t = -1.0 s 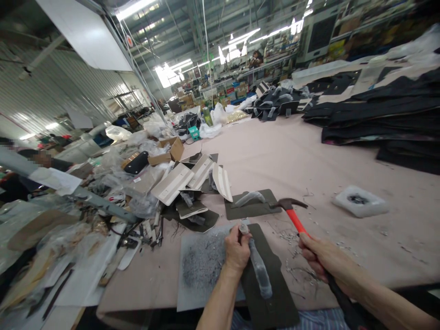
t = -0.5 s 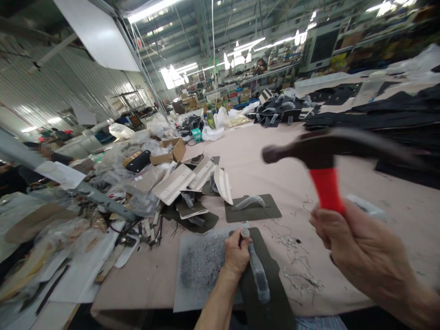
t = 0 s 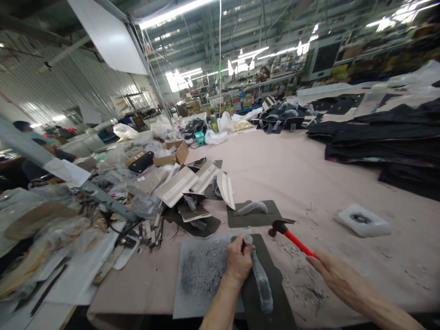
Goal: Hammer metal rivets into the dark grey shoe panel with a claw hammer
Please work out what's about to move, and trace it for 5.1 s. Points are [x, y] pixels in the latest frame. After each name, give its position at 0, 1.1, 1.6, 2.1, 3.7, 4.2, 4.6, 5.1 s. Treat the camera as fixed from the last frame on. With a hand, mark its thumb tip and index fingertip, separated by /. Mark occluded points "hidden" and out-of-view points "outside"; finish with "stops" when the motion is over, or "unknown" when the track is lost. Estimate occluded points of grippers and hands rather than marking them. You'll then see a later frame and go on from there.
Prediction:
metal rivet punch: [247, 241] [237, 233] [238, 236] [242, 240] [238, 240] [230, 237] [229, 235] [223, 237]
dark grey panel with wrapped handle: [254, 213] [254, 213] [254, 213] [254, 213] [254, 213] [254, 213] [249, 214] [261, 237]
left hand: [250, 246]/[252, 243] [243, 236]/[242, 236] [245, 239]/[244, 240] [246, 246]/[248, 243] [241, 242]/[240, 239] [233, 237]/[235, 238] [234, 237]/[235, 238] [228, 236]/[228, 237]

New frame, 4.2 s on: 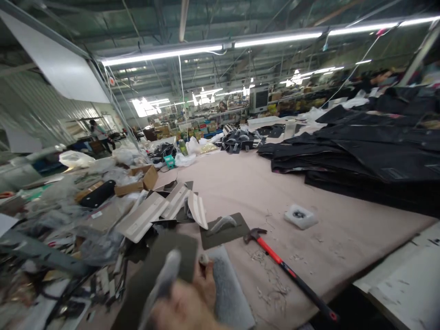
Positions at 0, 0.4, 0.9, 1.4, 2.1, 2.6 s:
claw hammer with red and black handle: [279, 261] [279, 261] [279, 261] [279, 261] [275, 259] [253, 252]
metal rivet punch: [203, 261] [203, 260] [197, 264] [204, 258] [207, 257] [213, 260]
dark grey panel with wrapped handle: [224, 229] [219, 232] [231, 252] [230, 299] stops

